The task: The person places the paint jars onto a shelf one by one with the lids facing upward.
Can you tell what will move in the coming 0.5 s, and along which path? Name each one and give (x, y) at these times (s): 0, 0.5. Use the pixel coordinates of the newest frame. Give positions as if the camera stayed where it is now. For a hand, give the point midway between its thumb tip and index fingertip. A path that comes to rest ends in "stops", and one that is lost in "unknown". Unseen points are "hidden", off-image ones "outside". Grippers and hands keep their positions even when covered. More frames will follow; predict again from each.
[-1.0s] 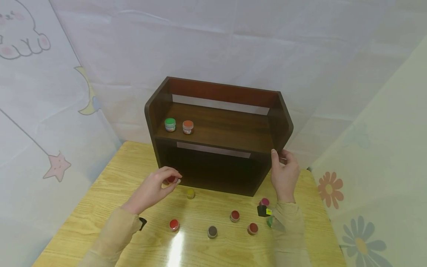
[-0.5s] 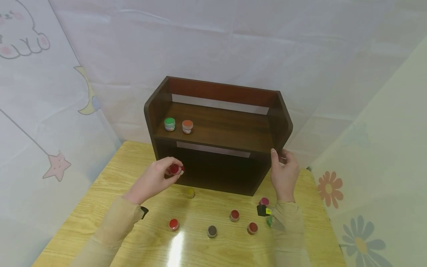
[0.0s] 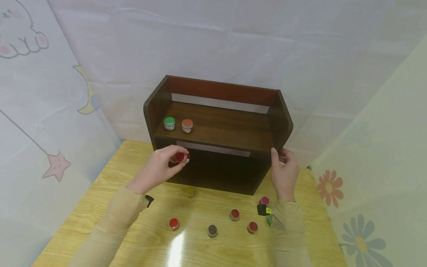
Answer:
paint jar with crimson lid: (180, 157) (184, 147)
left hand: (191, 161) (195, 150)

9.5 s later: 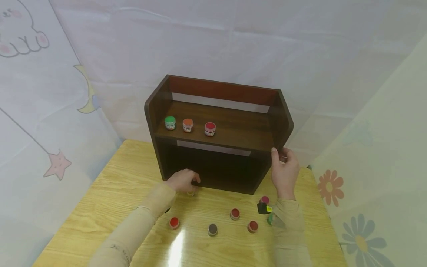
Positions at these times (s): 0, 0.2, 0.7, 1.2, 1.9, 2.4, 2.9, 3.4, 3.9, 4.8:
paint jar with yellow lid: (191, 192) (191, 192) (191, 192) (193, 191) (193, 191) (193, 192) (193, 191) (194, 187) (197, 183) (203, 176)
left hand: (202, 188) (200, 188) (198, 192) (198, 194) (197, 194) (197, 195) (197, 195) (199, 190) (204, 187) (212, 178)

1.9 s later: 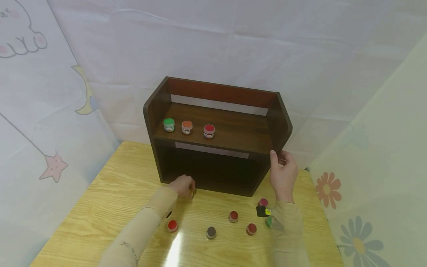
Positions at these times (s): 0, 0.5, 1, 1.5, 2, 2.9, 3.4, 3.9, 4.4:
paint jar with yellow lid: (191, 194) (191, 194) (191, 193) (192, 189) (196, 185) (202, 178) (207, 174) (210, 166) (213, 158)
left hand: (195, 197) (195, 197) (196, 197) (197, 192) (202, 189) (210, 180) (215, 175) (219, 169) (223, 160)

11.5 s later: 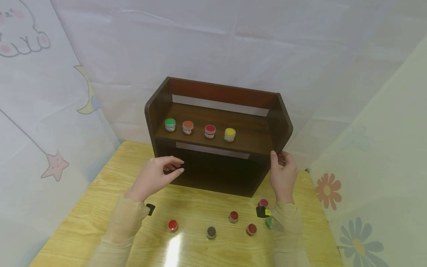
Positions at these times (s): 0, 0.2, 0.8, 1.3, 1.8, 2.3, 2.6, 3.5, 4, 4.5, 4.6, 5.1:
paint jar with bright red lid: (173, 225) (173, 225) (173, 225) (173, 225) (176, 224) (182, 230) (184, 229) (188, 226) (191, 217) (194, 208) (194, 207) (198, 199)
left hand: (187, 168) (187, 176) (189, 200) (183, 219) (183, 227) (187, 236) (190, 235) (191, 232) (199, 221) (201, 212) (201, 210) (207, 201)

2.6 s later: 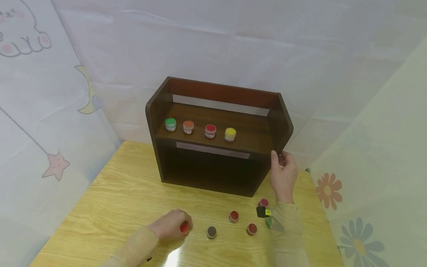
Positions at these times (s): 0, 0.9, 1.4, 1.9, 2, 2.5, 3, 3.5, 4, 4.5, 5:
paint jar with bright red lid: (184, 228) (188, 226) (191, 216) (194, 207) (195, 207) (199, 199) (199, 192) (203, 187) (211, 177) (220, 160) (226, 145)
left hand: (190, 235) (191, 232) (199, 221) (201, 212) (202, 210) (208, 200) (208, 196) (211, 191) (220, 181) (230, 164) (235, 149)

